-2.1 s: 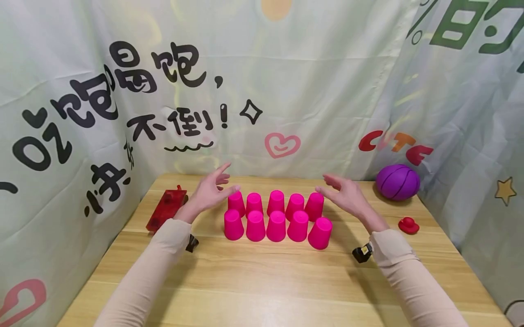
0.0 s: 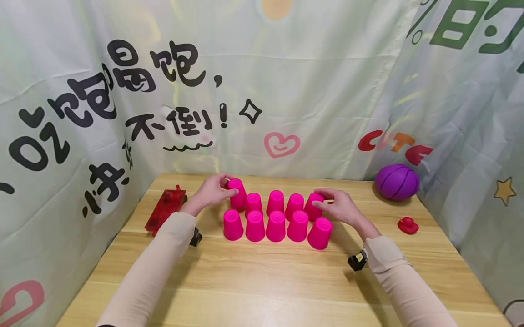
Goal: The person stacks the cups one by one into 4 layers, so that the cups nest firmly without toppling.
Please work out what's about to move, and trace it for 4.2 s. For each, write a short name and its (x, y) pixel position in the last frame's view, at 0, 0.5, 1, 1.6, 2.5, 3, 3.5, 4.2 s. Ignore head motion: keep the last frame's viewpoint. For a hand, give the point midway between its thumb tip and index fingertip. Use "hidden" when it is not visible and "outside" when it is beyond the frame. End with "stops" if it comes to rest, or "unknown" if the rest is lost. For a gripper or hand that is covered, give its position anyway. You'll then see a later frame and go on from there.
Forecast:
pink plastic cup: (237, 193) (245, 177) (253, 175) (261, 181) stops
pink plastic cup: (314, 206) (314, 206) (314, 206) (314, 206) (314, 205) (303, 183) (288, 178) (277, 182)
left hand: (239, 186) (247, 170) (257, 169) (266, 176) (260, 169) (242, 181) (236, 206) (236, 219)
right hand: (319, 198) (319, 198) (319, 198) (320, 198) (319, 200) (308, 177) (292, 171) (280, 178)

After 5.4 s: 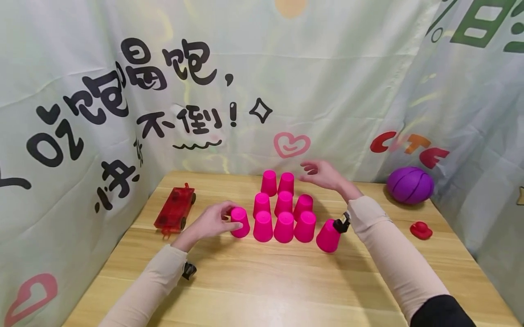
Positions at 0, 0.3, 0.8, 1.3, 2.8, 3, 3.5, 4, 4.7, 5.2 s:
pink plastic cup: (239, 223) (238, 208) (245, 190) (247, 184) (253, 183) stops
pink plastic cup: (328, 236) (328, 236) (328, 236) (328, 236) (330, 236) (329, 235) (330, 224) (331, 200) (316, 189) (307, 187)
left hand: (246, 219) (244, 204) (250, 183) (253, 178) (257, 178) (256, 177) (249, 176) (251, 186) (260, 202) (262, 204)
right hand: (304, 172) (318, 182) (334, 205) (339, 229) (335, 238) (335, 238) (337, 225) (335, 203) (320, 192) (313, 188)

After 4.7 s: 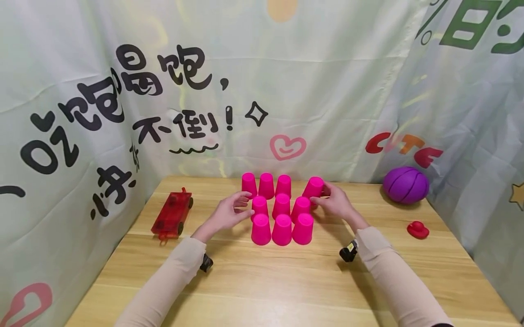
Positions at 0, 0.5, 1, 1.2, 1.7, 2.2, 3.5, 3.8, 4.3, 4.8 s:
pink plastic cup: (313, 191) (304, 189) stops
pink plastic cup: (260, 206) (260, 206) (260, 206) (260, 206) (260, 206) (260, 206) (256, 175) (258, 170) stops
left hand: (257, 205) (259, 206) (260, 206) (260, 206) (261, 206) (263, 206) (261, 173) (262, 168) (261, 165) (261, 163)
right hand: (317, 193) (309, 190) (308, 191) (307, 191) (307, 190) (317, 190) (307, 204) (307, 205) (307, 205) (310, 201)

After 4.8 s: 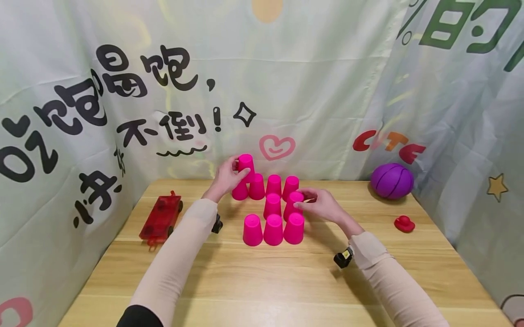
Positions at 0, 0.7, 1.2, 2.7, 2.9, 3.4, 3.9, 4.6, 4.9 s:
pink plastic cup: (294, 204) (294, 184) (290, 176) (287, 170) stops
pink plastic cup: (253, 230) (253, 230) (253, 230) (253, 230) (253, 230) (252, 230) (250, 227) (255, 192) (259, 182)
left hand: (250, 163) (248, 163) (244, 168) (251, 216) (252, 219) (254, 222) (255, 222) (260, 187) (264, 176)
right hand: (300, 200) (299, 180) (293, 169) (291, 163) (291, 163) (293, 160) (297, 161) (301, 187) (300, 201)

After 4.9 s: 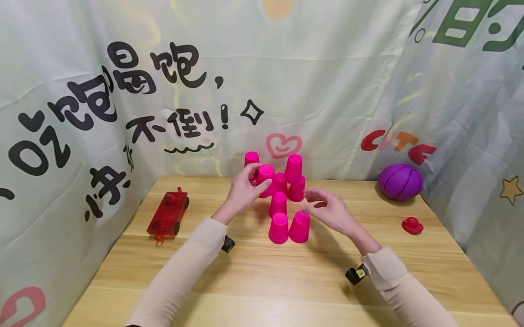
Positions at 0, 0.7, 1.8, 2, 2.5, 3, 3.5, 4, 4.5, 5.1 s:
pink plastic cup: (265, 181) (272, 169) stops
pink plastic cup: (300, 227) (300, 227) (299, 227) (300, 228) (299, 227) (300, 227) (302, 212) (302, 196) (301, 179) (295, 154)
left hand: (271, 174) (277, 164) (278, 159) (277, 159) (277, 157) (276, 153) (269, 170) (269, 191) (271, 204) (275, 219)
right hand: (306, 200) (307, 218) (304, 227) (304, 227) (305, 228) (305, 226) (306, 212) (307, 196) (306, 179) (300, 155)

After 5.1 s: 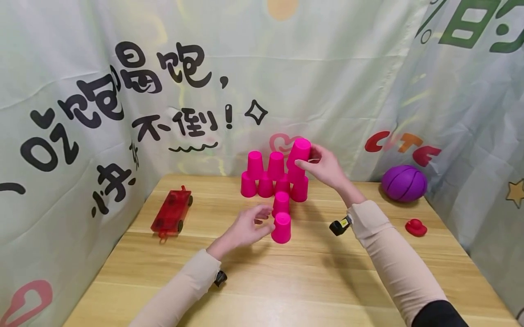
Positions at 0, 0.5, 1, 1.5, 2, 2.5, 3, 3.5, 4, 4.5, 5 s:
pink plastic cup: (299, 154) (295, 146) (292, 145) stops
pink plastic cup: (282, 228) (282, 228) (282, 227) (281, 228) (281, 228) (281, 227) (274, 222) (261, 197) (261, 175) (265, 156) (265, 147)
left hand: (278, 219) (283, 226) (286, 226) (287, 226) (288, 226) (288, 226) (280, 218) (266, 194) (267, 171) (270, 153) (270, 141)
right hand: (304, 155) (299, 146) (295, 145) (294, 146) (294, 146) (295, 142) (306, 147) (304, 168) (296, 188) (293, 196) (290, 202)

